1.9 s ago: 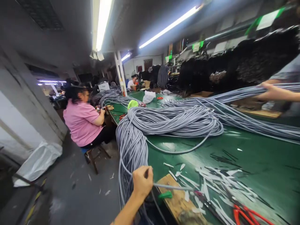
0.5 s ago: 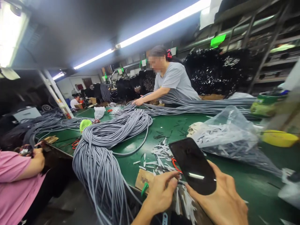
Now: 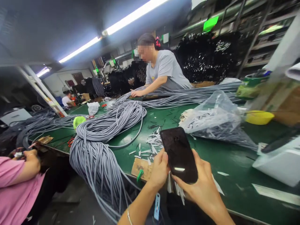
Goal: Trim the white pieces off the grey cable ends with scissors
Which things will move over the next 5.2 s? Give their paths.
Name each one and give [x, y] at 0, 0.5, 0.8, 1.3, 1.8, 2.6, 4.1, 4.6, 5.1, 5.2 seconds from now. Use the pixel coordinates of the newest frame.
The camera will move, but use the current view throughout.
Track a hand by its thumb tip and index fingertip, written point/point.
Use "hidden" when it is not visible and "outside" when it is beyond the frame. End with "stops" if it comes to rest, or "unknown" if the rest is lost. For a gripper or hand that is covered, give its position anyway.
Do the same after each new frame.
black smartphone: [179, 155] [184, 160] [188, 162] [188, 163] [187, 164] [187, 171] [189, 172] [192, 174] [195, 176] [195, 176]
left hand: [169, 150]/[174, 147] [172, 151]/[180, 151] [176, 153]/[183, 153] [175, 154]/[184, 155] [176, 155]/[179, 153] [178, 161]/[180, 162] [178, 161]/[182, 163] [182, 162]/[185, 163] [183, 163]/[188, 166] [183, 164]/[188, 166]
right hand: [175, 169]/[191, 148] [190, 162]/[193, 152] [190, 162]/[195, 153] [192, 162]/[196, 157] [185, 167]/[192, 154] [190, 178]/[189, 159] [191, 191]/[192, 165] [201, 180]/[197, 166] [197, 182]/[191, 164] [195, 180]/[189, 163]

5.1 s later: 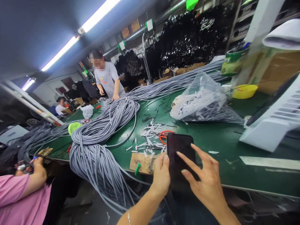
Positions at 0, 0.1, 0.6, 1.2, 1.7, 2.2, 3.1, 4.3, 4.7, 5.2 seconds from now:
left hand: [169, 152]/[176, 153] [169, 153]/[176, 153] [168, 154]/[172, 153] [169, 152]/[177, 156] [170, 152]/[179, 156] [170, 153]/[179, 155] [168, 152]/[174, 154] [167, 153]/[172, 151] [167, 153]/[170, 151] [166, 153]/[169, 151]
right hand: [183, 167]/[176, 152] [181, 165]/[174, 150] [180, 159]/[173, 145] [189, 161]/[192, 149] [190, 161]/[194, 148] [191, 162]/[195, 149] [186, 170]/[192, 151] [183, 170]/[177, 158] [192, 164]/[185, 153] [195, 165]/[195, 150]

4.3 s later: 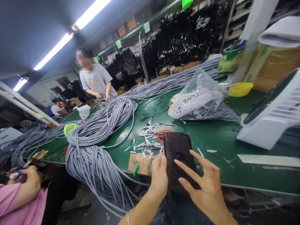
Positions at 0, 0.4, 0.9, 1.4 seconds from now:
right hand: [182, 172]/[176, 159] [191, 165]/[183, 153] [195, 166]/[194, 151] [180, 178]/[189, 156]

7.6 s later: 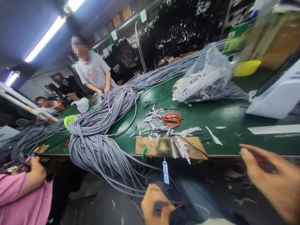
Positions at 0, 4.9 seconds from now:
right hand: [243, 147]/[236, 143] [166, 120]/[165, 123]

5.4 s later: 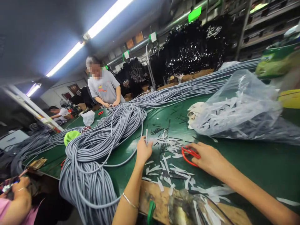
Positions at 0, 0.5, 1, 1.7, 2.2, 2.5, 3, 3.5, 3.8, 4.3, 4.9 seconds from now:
red-handled scissors: [188, 154] [198, 148] stops
single grey cable: [146, 145] [152, 153] [165, 160] [163, 156] [166, 157] [165, 159] stops
left hand: [151, 143]/[147, 138] [161, 143]/[163, 142] [174, 154]/[181, 162] [169, 149]/[173, 145] [172, 151]/[176, 149] [173, 151]/[177, 154] [171, 151]/[174, 151] [171, 153]/[175, 153] [170, 150]/[176, 153] [171, 152]/[175, 154] [173, 150]/[177, 156]
right hand: [196, 155]/[187, 149] [181, 152]/[177, 156] [177, 145]/[180, 151] [179, 149]/[176, 153] [177, 151]/[180, 164] [178, 153]/[178, 161] [180, 152]/[182, 160] [175, 160]/[175, 169] [181, 151]/[183, 159] [175, 159]/[175, 168] [177, 151]/[182, 163]

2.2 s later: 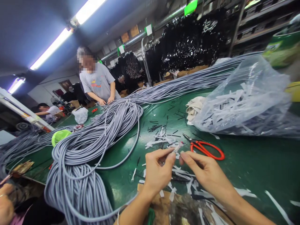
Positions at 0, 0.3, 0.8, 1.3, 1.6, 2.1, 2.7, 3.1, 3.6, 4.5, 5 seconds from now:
left hand: [174, 152]/[177, 149] [175, 152]/[179, 154] [172, 151]/[176, 151] [172, 154]/[175, 153] [171, 150]/[177, 153] [171, 152]/[176, 155] [174, 151]/[178, 157] [176, 153]/[179, 157] [170, 151]/[178, 157] [169, 150]/[176, 153] [173, 154]/[174, 155]
right hand: [180, 152]/[182, 167] [181, 155]/[180, 163] [184, 154]/[185, 162] [179, 164]/[178, 173] [185, 152]/[186, 161] [178, 163]/[178, 173] [181, 153]/[185, 165] [181, 152]/[185, 166] [187, 153]/[185, 157] [187, 153]/[186, 157] [183, 152]/[185, 166]

